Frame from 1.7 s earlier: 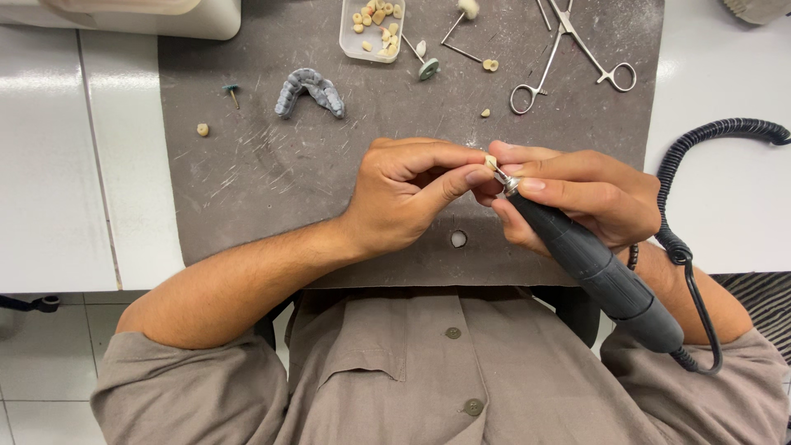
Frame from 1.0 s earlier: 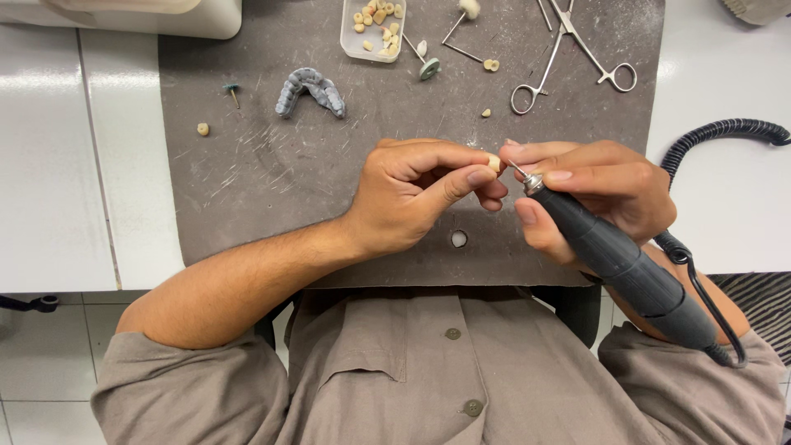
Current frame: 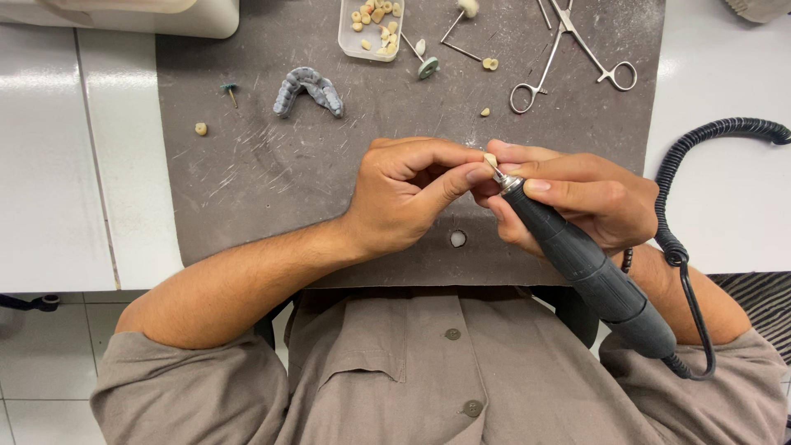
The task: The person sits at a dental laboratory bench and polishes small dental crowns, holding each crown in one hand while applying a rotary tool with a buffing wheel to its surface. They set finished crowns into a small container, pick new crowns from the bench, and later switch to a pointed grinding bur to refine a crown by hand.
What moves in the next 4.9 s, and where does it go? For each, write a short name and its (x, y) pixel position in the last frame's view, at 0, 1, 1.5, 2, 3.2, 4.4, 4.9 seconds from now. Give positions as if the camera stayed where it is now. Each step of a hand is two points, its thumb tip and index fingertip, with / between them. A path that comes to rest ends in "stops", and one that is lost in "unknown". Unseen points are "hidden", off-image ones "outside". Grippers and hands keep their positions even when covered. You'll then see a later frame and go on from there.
black rotary handpiece: (588, 266) (617, 264) (659, 228) (654, 229) (605, 279) (636, 265) (603, 278)
small ivory dental crown: (489, 159) (491, 173) (491, 200) (489, 200) (492, 189) (484, 185) (486, 187)
left hand: (477, 175)/(492, 166) (483, 186)/(488, 169) (493, 203)/(484, 191) (490, 203)/(480, 190) (481, 200)/(488, 189) (483, 189)/(480, 174) (483, 193)/(478, 175)
right hand: (499, 203)/(536, 176) (520, 201)/(563, 173) (556, 176)/(590, 147) (551, 180)/(585, 149) (506, 222)/(544, 194) (533, 222)/(573, 186) (503, 208)/(540, 186)

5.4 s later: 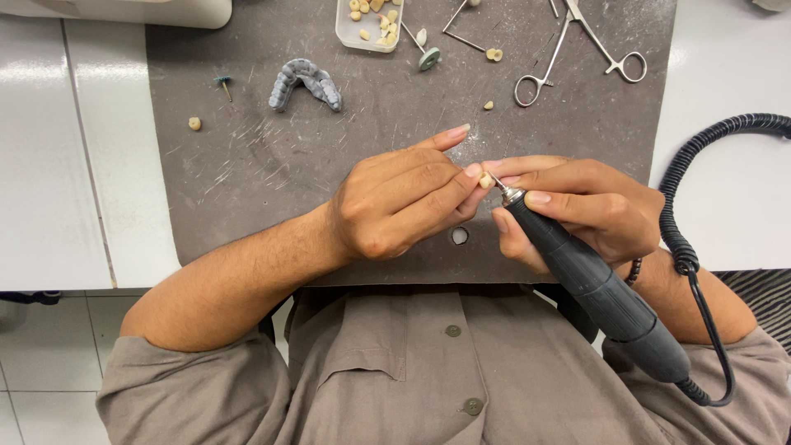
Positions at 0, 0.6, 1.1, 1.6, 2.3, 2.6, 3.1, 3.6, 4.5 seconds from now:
black rotary handpiece: (597, 284) (593, 284) (621, 288) (618, 291) (591, 280) (596, 281) (589, 239) (640, 237) (649, 265)
left hand: (483, 184)/(481, 169) (483, 183)/(479, 170) (486, 189)/(484, 175) (489, 195)/(485, 181) (460, 180)/(479, 165) (460, 179)/(477, 163) (470, 182)/(476, 160) (483, 187)/(487, 166) (485, 196)/(484, 175)
right hand: (497, 201)/(537, 186) (494, 207)/(534, 189) (521, 221)/(570, 195) (521, 229)/(571, 202) (489, 202)/(527, 181) (491, 209)/(527, 183) (489, 175)/(530, 134) (542, 193)/(551, 136) (519, 204)/(547, 180)

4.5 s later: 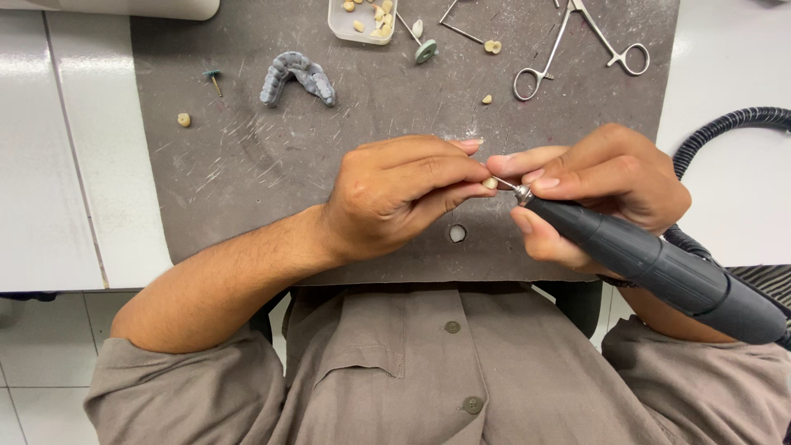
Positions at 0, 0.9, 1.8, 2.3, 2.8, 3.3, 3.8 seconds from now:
black rotary handpiece: (650, 263) (646, 268) (607, 278) (640, 268) (621, 272) stops
left hand: (483, 193)/(482, 171) (479, 191)/(479, 167) (477, 193)/(480, 173) (481, 184)/(484, 160) stops
right hand: (518, 200)/(547, 176) (519, 206)/(549, 181) (495, 209)/(527, 187) (516, 203)/(550, 177) (506, 205)/(540, 179) stops

